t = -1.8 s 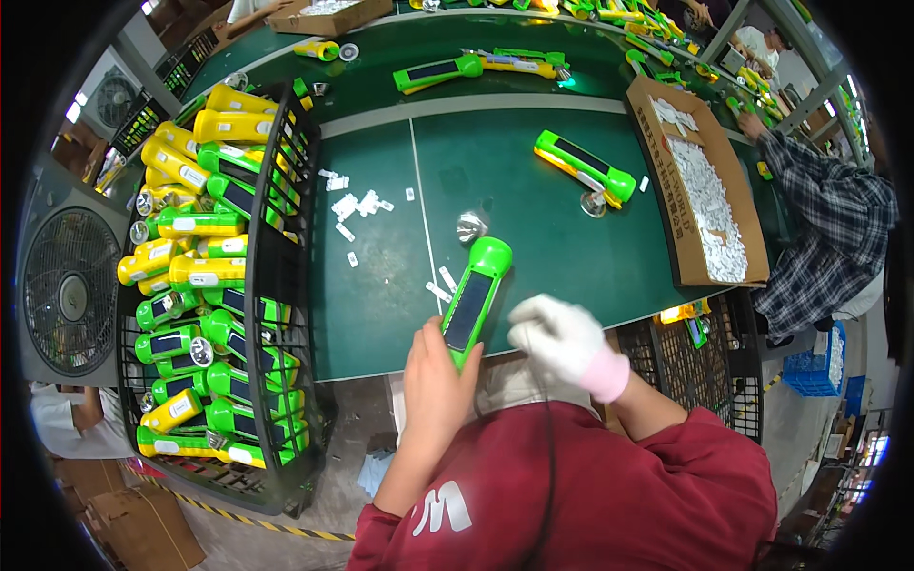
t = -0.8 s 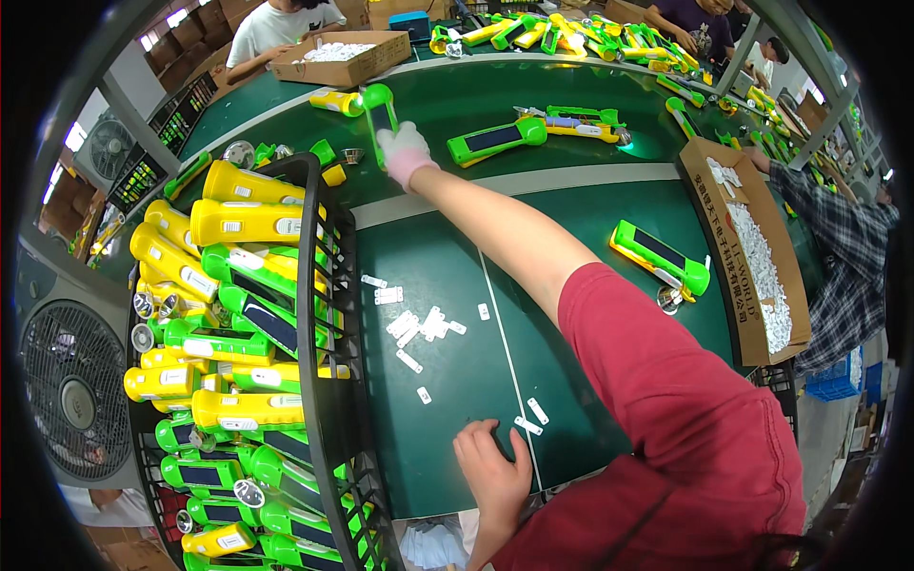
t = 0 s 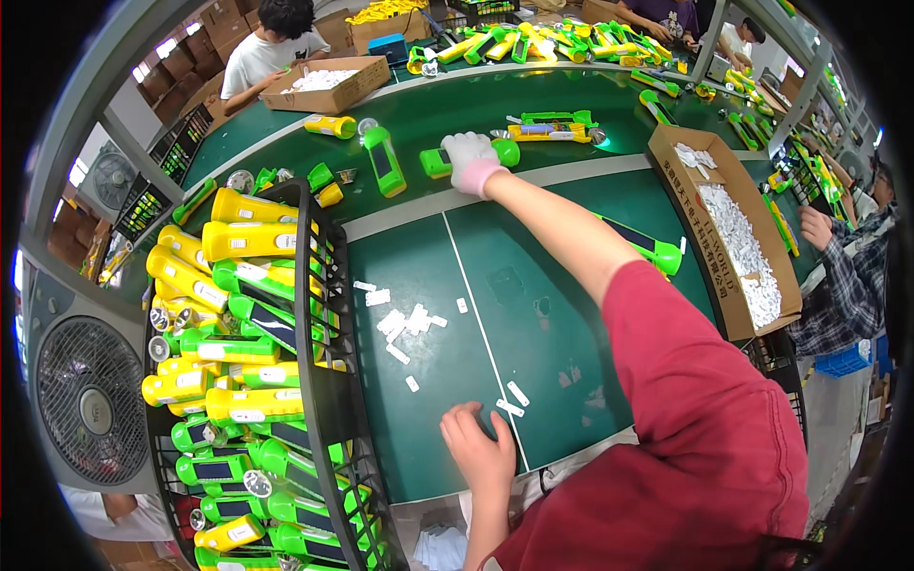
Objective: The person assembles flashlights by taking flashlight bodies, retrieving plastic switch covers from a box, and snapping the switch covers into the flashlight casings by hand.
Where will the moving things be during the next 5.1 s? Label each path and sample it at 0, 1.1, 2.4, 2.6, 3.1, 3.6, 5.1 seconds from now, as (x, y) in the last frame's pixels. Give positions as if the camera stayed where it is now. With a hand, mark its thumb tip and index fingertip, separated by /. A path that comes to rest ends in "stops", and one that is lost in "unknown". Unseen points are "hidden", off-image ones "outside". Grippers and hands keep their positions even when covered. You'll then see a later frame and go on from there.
green and yellow solar flashlight: (468, 157) (575, 444) (566, 444) (565, 453) (585, 454) (585, 455) (592, 496)
left hand: (489, 415)/(477, 410) (532, 414)/(552, 388) (544, 419)/(552, 385) (565, 430)/(554, 394) (571, 432)/(564, 412) (570, 434)/(564, 414) (572, 525)/(604, 474)
right hand: (459, 165)/(448, 152) (580, 457)/(584, 398) (580, 457)/(578, 399) (586, 457)/(577, 401) (590, 465)/(590, 397) (594, 466)/(593, 399) (609, 439)/(573, 424)

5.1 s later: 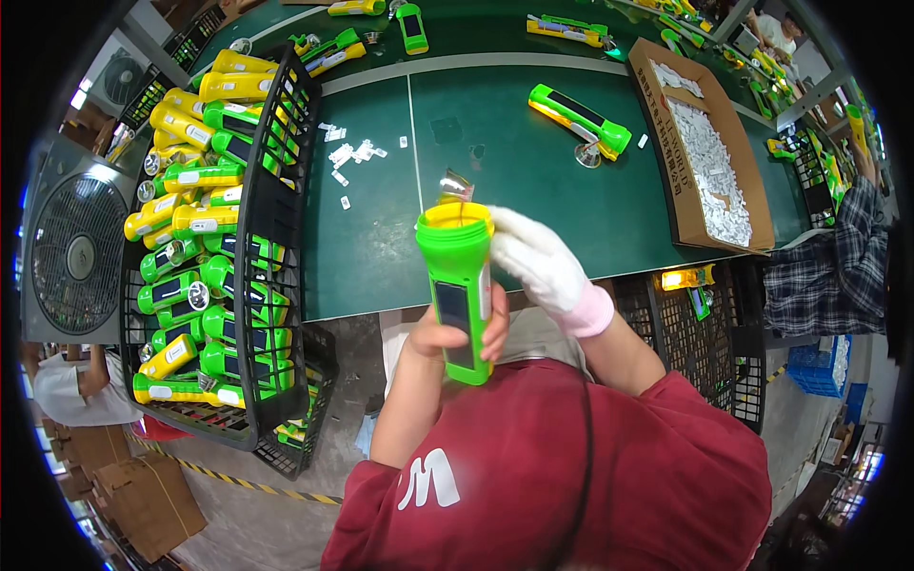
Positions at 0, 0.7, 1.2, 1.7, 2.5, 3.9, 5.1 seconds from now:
green and yellow solar flashlight: (460, 290) (526, 295) (517, 258) (537, 289) (463, 249) (472, 220) (485, 231)
left hand: (447, 343)/(500, 304) (508, 317)/(540, 290) (466, 277)/(548, 257) (485, 341)/(555, 300) (453, 266)/(470, 247) (487, 238)/(473, 214) (494, 245)/(485, 216)
right hand: (492, 237)/(462, 222) (616, 214)/(613, 235) (580, 213)/(573, 190) (573, 192)/(556, 194) (674, 99)/(673, 97) (505, 210)/(510, 212) (484, 224)/(482, 213)

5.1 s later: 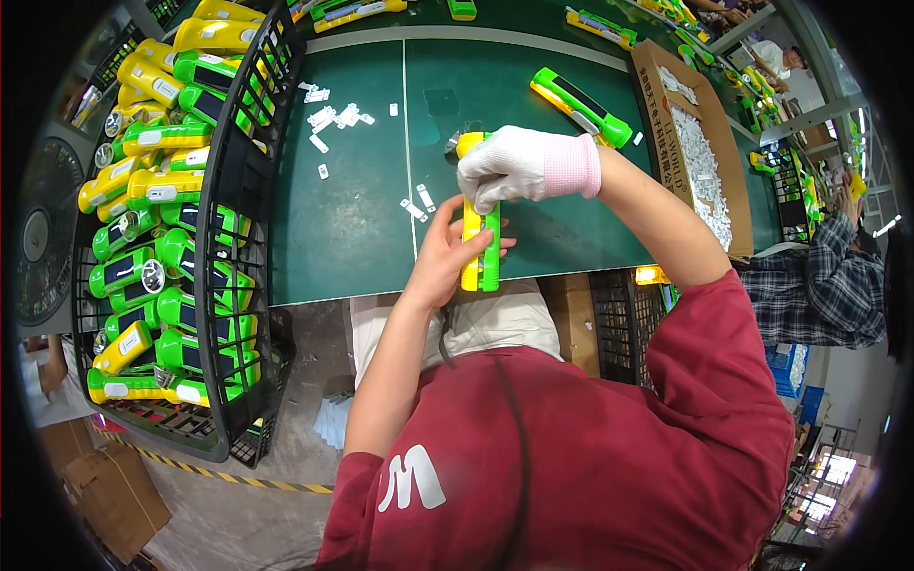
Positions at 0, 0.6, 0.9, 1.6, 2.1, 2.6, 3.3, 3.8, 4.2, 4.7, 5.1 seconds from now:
green and yellow solar flashlight: (480, 214) (484, 212) (476, 212) (485, 222) (485, 230) (472, 217) (488, 225) (466, 220) (463, 245) (419, 234) (454, 229)
white oval plastic switch cover: hidden hidden hidden (488, 202) (485, 212) (484, 220) (492, 239) (466, 230) (445, 223) hidden hidden
left hand: (490, 231)/(479, 198) (491, 232)/(472, 197) (493, 235)/(473, 195) (484, 211)/(486, 210) (485, 222)/(488, 219) (496, 235)/(462, 210) (501, 256)/(467, 233) (469, 261)/(431, 225) (476, 260)/(450, 245) (425, 243)/(433, 206) (461, 236)/(476, 209)
right hand: (485, 207)/(484, 195) (487, 206)/(486, 194) (481, 207)/(470, 189) (492, 183)/(490, 150) (485, 179)/(480, 174) (501, 168)/(503, 148) (522, 164)/(493, 155) (493, 187)/(454, 186) (498, 185)/(445, 197) (625, 215)/(616, 217) (684, 187)/(690, 184)

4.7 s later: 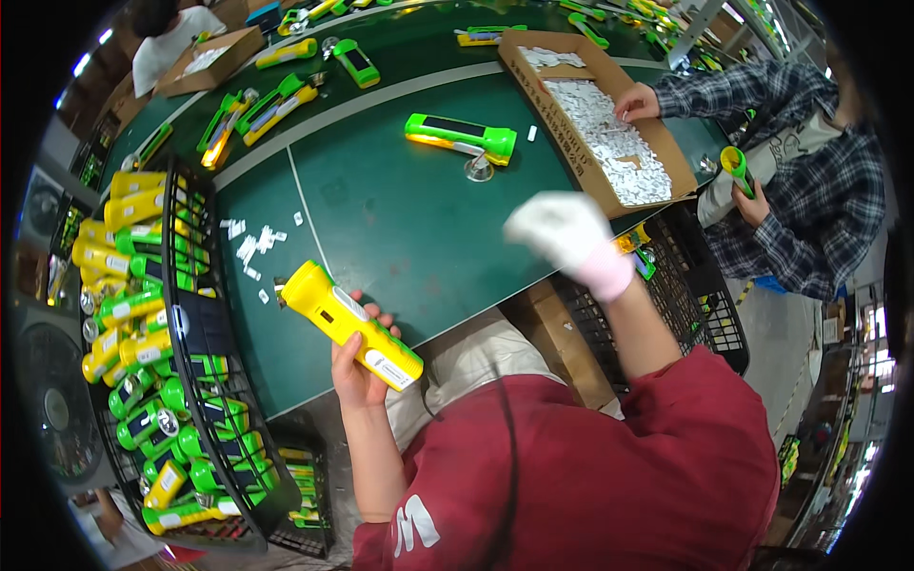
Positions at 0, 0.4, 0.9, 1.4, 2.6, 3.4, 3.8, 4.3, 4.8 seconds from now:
green and yellow solar flashlight: (350, 324) (380, 307) (394, 299) (409, 293) stops
small white plastic switch slider: hidden hidden hidden (402, 271) (402, 268) (403, 284) (397, 288) (400, 295) (391, 281)
left hand: (354, 332)/(356, 293) (384, 312)/(396, 278) (383, 296)/(409, 273) (384, 284)/(413, 274) (384, 281)/(413, 276) (379, 285)/(407, 272) (375, 287)/(398, 267) stops
right hand: (523, 228)/(520, 232) (605, 154)/(611, 147) (621, 122)/(627, 122) (410, 273)/(406, 269) (399, 266)/(408, 244) (386, 269)/(397, 252) (379, 267)/(391, 247) (383, 274)/(396, 265) (378, 261)/(395, 258)

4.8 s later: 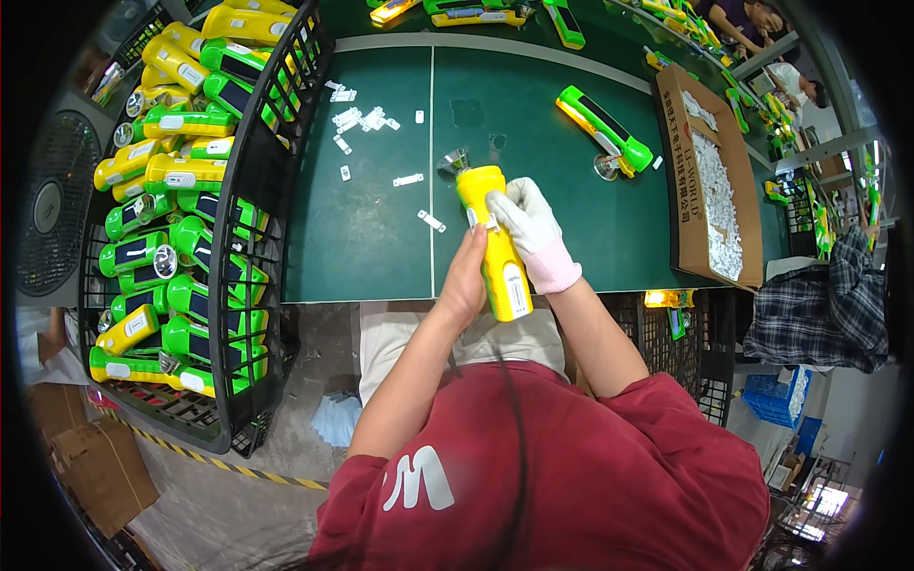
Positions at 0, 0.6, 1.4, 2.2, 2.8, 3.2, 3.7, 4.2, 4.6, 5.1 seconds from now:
green and yellow solar flashlight: (494, 241) (494, 240) (486, 235) (486, 227) (495, 236) (485, 239) (492, 244) (450, 223) (445, 217) (480, 230)
white oval plastic switch cover: (471, 217) (471, 213) (462, 210) (459, 207) (473, 206) (461, 213) (471, 215) (420, 196) (435, 204) (457, 217)
small white plastic switch slider: (491, 223) (493, 233) (484, 209) (487, 200) (501, 207) (491, 208) (474, 200) (454, 191) (436, 183) (490, 212)
left hand: (474, 223)/(499, 214) (471, 220)/(500, 214) (463, 216)/(498, 214) (460, 217)/(492, 208) (474, 219)/(498, 207) (458, 225)/(480, 207) (469, 226)/(496, 218) (414, 207)/(452, 195) (396, 206)/(459, 189) (451, 221)/(477, 188)
right hand: (490, 197)/(505, 203) (487, 206)/(502, 202) (495, 187)/(498, 190) (547, 220)/(538, 210) (507, 200)/(489, 193) (498, 212)/(500, 191) (498, 201)/(486, 187) (483, 300)/(496, 279) (487, 361)/(484, 353) (492, 282)/(496, 257)

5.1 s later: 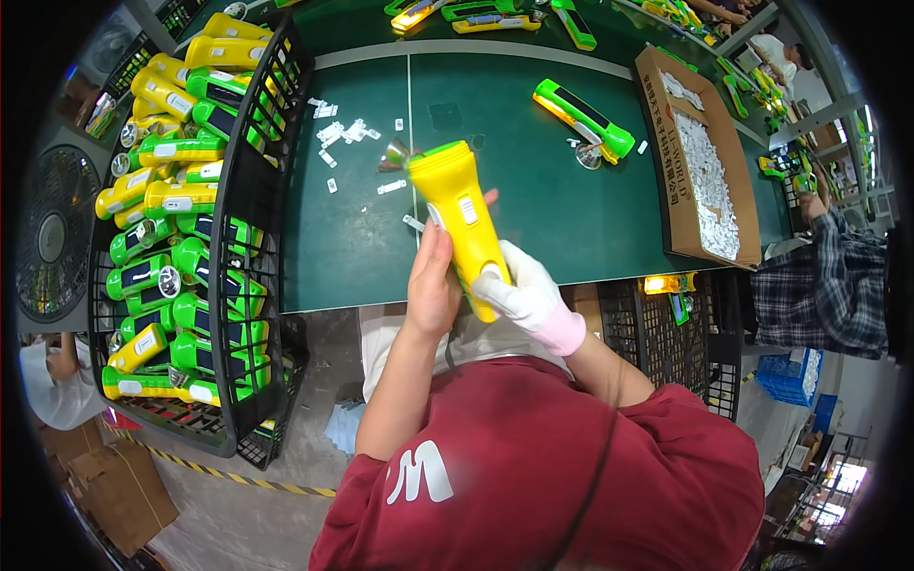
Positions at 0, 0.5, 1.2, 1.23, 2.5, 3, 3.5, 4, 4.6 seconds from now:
green and yellow solar flashlight: (460, 228) (434, 241) (414, 29) (404, 17) (386, 13) stops
green and yellow solar flashlight: (417, 13) (417, 13) (417, 13) (417, 13) (431, 7) (425, 6) (446, 214) (464, 213) (465, 214)
white oval plastic switch cover: (436, 217) (411, 244) hidden hidden hidden hidden hidden hidden hidden
left hand: (429, 222)/(454, 188) (433, 238)/(430, 203) (408, 244)/(400, 232) (410, 246)/(402, 234) (424, 271)/(414, 254) (407, 255)/(404, 247) (413, 226)/(458, 202) (442, 227)/(468, 219) (442, 220)/(468, 210)
right hand: (475, 277)/(480, 253) (471, 299)/(478, 245) (431, 51)/(438, 66) (417, 34)/(427, 50) (450, 9)/outside (430, 19)/(416, 9) (471, 249)/(446, 216) (468, 235)/(480, 192) (488, 212)/(492, 185)

